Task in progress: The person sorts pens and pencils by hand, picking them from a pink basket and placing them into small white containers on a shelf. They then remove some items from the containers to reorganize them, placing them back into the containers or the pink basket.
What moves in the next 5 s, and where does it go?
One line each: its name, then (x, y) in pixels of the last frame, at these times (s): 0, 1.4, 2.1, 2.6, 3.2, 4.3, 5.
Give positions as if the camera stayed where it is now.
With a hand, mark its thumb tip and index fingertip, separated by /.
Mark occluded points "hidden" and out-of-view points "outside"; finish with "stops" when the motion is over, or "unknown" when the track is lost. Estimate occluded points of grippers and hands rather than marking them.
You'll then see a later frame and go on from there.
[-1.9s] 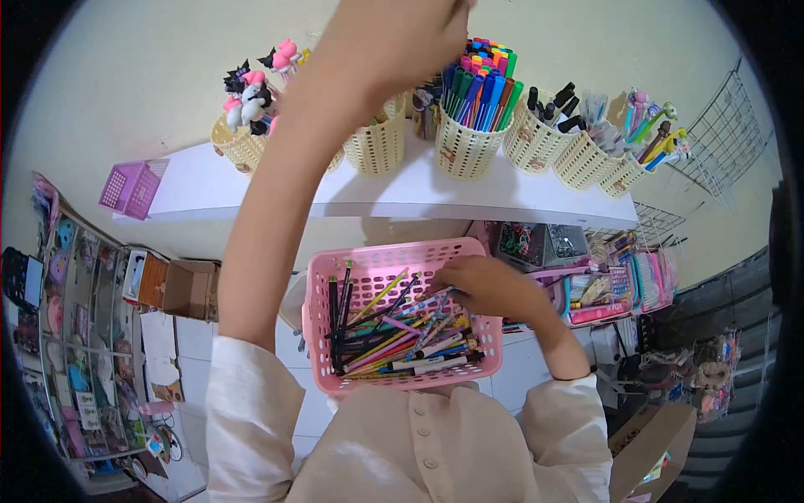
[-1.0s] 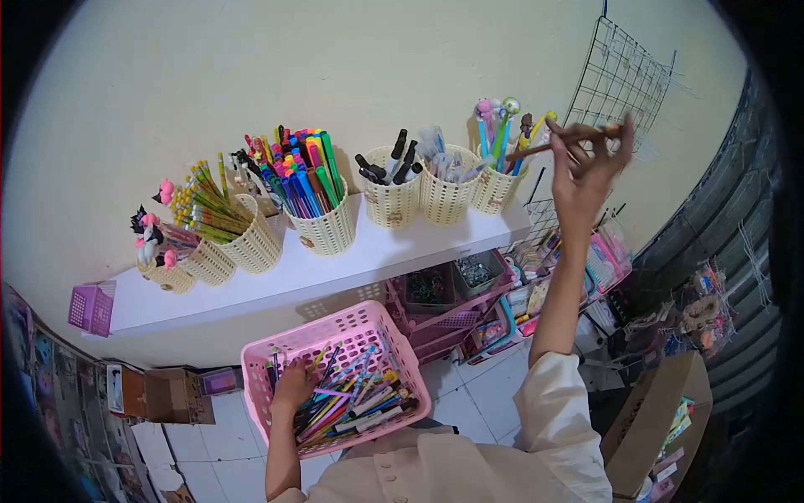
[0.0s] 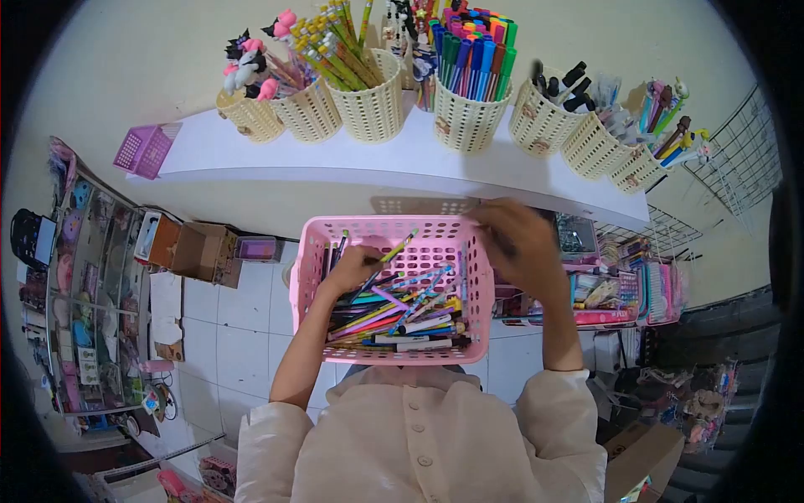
pink plastic basket: (393, 289) (373, 288) (392, 290) (392, 290) (392, 290) (392, 290) (384, 288)
yellow-green pencil: (389, 257) (378, 55) (390, 59) stops
bunch of black pencils with green tips: (335, 258) (335, 258) (339, 257) (340, 256) (324, 253) (352, 262) (217, 75)
left hand: (385, 268)/(383, 262) (291, 225)/(298, 232) (333, 267)/(332, 262) (340, 266)/(336, 263) (323, 230)/(334, 232) (380, 230)/(365, 243) (218, 35)/(221, 50)
right hand: (486, 234)/(481, 218) (358, 31)/(348, 9) (398, 267)/(388, 265) (399, 270)/(394, 265) (355, 225)/(360, 221) (403, 242)/(378, 246) (402, 251)/(398, 244)

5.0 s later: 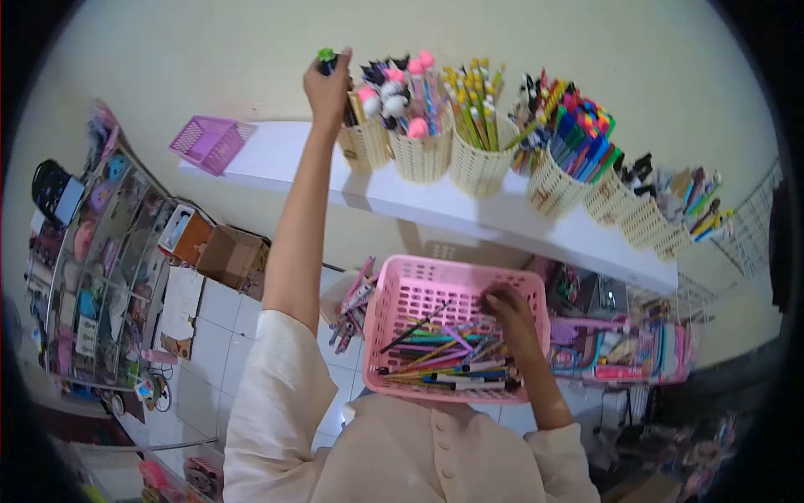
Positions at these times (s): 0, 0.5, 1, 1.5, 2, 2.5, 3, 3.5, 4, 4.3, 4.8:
pink plastic basket: (457, 329) (456, 335) (458, 333) (468, 334) (466, 333) (465, 331) (435, 325) (456, 333) stops
bunch of black pencils with green tips: (339, 91) (337, 102) (341, 99) (341, 99) (341, 99) (341, 99) (341, 99) (345, 106) (344, 104) (343, 103) (338, 99)
black pencil with green tip: (415, 327) (415, 328) (492, 318) (548, 346) (546, 344) (530, 330) (308, 173) (333, 65) hidden hidden hidden
bunch of yellow pencils: hidden hidden hidden hidden hidden hidden (410, 314) (410, 314) (410, 318) (410, 319) (456, 311)
left hand: (349, 49)/(344, 66) (333, 64)/(314, 69) (435, 327)/(440, 318) (432, 341)/(438, 335) (432, 330)/(435, 325) (447, 313)/(447, 302) (330, 190)/(334, 193) (346, 71)/(346, 67) (350, 82)/(341, 55) (346, 86)/(342, 62) (411, 277)/(422, 267)
right hand: (491, 299)/(487, 292) (451, 306)/(443, 300) (531, 332)/(531, 319) (578, 347)/(585, 337) (578, 345)/(585, 336) (565, 312)/(578, 296) (517, 275)/(542, 246) (444, 319)/(438, 311) (431, 309)/(430, 303) (433, 325)/(431, 314) (470, 314)/(466, 307)

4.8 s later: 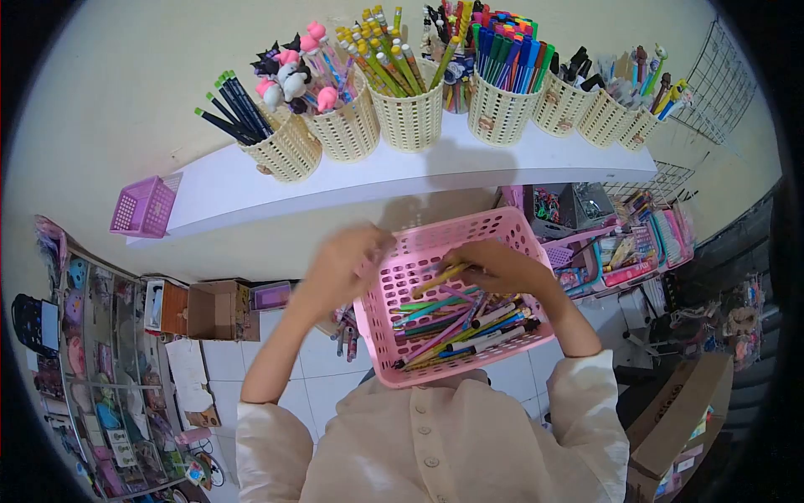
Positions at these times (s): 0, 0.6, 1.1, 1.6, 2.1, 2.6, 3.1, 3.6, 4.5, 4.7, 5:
bunch of yellow pencils: (442, 277) (581, 237) (568, 238) (561, 232) (565, 235) (561, 234) (559, 235) (561, 237) (448, 278) (459, 263) (442, 251)
left hand: (381, 259)/(388, 245) (435, 309)/(431, 301) (420, 325)/(429, 312) (419, 333)/(427, 312) (428, 327)/(428, 310) (415, 335)/(427, 316) (415, 332)/(429, 319) (423, 326)/(424, 314) (409, 258)/(412, 234) (432, 262)/(431, 197) (480, 241)/(478, 231)
right hand: (459, 274)/(452, 267) (576, 231)/(564, 238) (568, 227)/(556, 236) (557, 223)/(547, 229) (558, 226)/(549, 233) (558, 225)/(547, 233) (556, 225)/(545, 232) (559, 225)/(547, 233) (446, 260)/(427, 273) (469, 262)/(451, 280) (455, 259)/(440, 273)

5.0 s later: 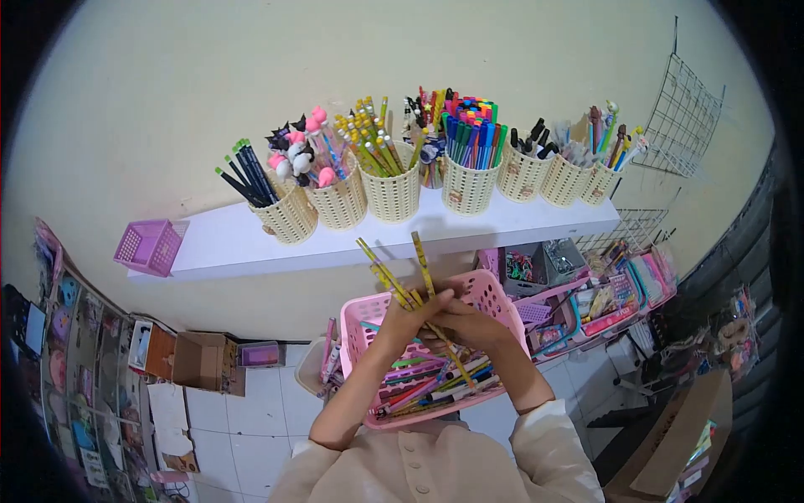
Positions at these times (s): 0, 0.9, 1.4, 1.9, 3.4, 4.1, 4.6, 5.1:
bunch of yellow pencils: (417, 306) (404, 299) (501, 135) (396, 121) (403, 136) stops
bunch of colorful novelty pens: (433, 350) (433, 350) (433, 350) (433, 350) (440, 352) (442, 345) (416, 311) (432, 285)
purple pen with pink topper: hidden hidden hidden hidden (493, 305) (533, 296) (535, 301) (488, 303)
left hand: (445, 292)/(446, 285) (376, 260)/(390, 286) (367, 223)/(398, 208) (398, 210)/(354, 176) (421, 367)/(424, 350) (415, 359)/(417, 351) (401, 342)/(402, 332) (440, 304)/(445, 302)
right hand: (427, 309)/(415, 323) (464, 297)/(439, 290) (631, 141)/(588, 130) (371, 68)/(375, 71) (499, 299)/(499, 289) (559, 280)/(557, 271) (561, 294)/(559, 282) (470, 361)/(463, 359)

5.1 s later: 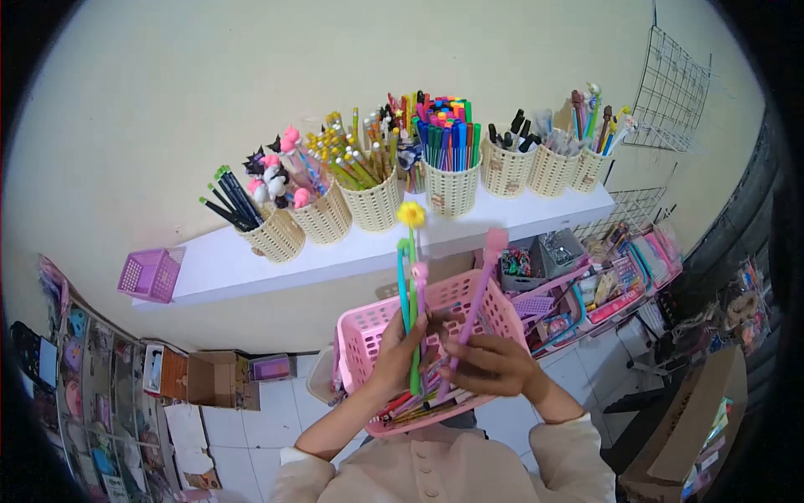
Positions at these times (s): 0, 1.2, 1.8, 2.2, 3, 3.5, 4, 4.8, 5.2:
bunch of colorful novelty pens: (413, 296) (698, 131) (618, 106) (611, 112) (599, 115) stops
purple pen with pink topper: (475, 308) (698, 144) (614, 113) (611, 117) (606, 120) hidden hidden hidden hidden
blue pen with white topper: (450, 355) (450, 355) (450, 355) (450, 355) (450, 355) (450, 355) (429, 346) (393, 329) (377, 320)
purple pen with black character topper: hidden hidden hidden hidden hidden hidden hidden (443, 356) (457, 334)
left hand: (424, 314)/(430, 311) (618, 197)/(617, 176) (609, 179)/(614, 148) (609, 181)/(611, 147) (595, 176)/(610, 151) (593, 180)/(610, 154) (535, 279)/(540, 259) (385, 354)/(387, 337) (388, 328)/(387, 332)
right hand: (459, 369)/(448, 369) (699, 118)/(688, 123) (604, 92)/(603, 79) (601, 93)/(604, 80) (591, 86)/(587, 78) (606, 88)/(597, 71) (638, 163)/(642, 148) (465, 325)/(460, 327) (473, 307)/(467, 307)

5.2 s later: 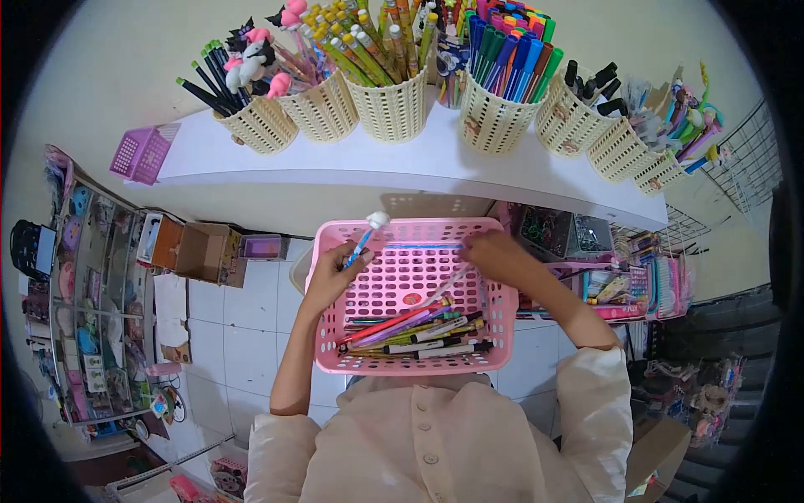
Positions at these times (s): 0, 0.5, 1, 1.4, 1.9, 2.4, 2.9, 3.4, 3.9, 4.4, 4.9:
pink plastic basket: (412, 297) (419, 298) (429, 303) (420, 298) (414, 297) (415, 297) (419, 297) (421, 297) (418, 310) stops
blue pen with white topper: (362, 243) (433, 246) (393, 253) (281, 264) (281, 271) (290, 267) (294, 265) (295, 264) (301, 270) (252, 287) (247, 255)
purple pen with black character topper: (446, 287) (488, 276) (514, 262) hidden hidden hidden (461, 287) (479, 283) (411, 262) (306, 270) (296, 270)
clear blue pens: (425, 246) (425, 246) (425, 246) (425, 246) (411, 252) (428, 275) (478, 243) (488, 238) (489, 252) (565, 233) (741, 187)
left hand: (370, 257)/(369, 260) (423, 257)/(422, 242) (402, 263)/(408, 246) (310, 261)/(323, 268) (302, 262)/(313, 273) (314, 264)/(320, 275) (320, 263)/(324, 272) (320, 264)/(325, 271) (326, 272)/(343, 253) (286, 257)/(308, 254) (267, 249)/(282, 247)
right hand: (475, 262)/(469, 259) (508, 247)/(505, 235) (527, 237)/(525, 226) (474, 241)/(470, 231) (410, 257)/(404, 246) (435, 271)/(415, 271) (484, 275)/(475, 272) (502, 283)/(492, 275) (483, 277)/(470, 256) (581, 200)/(549, 239) unknown

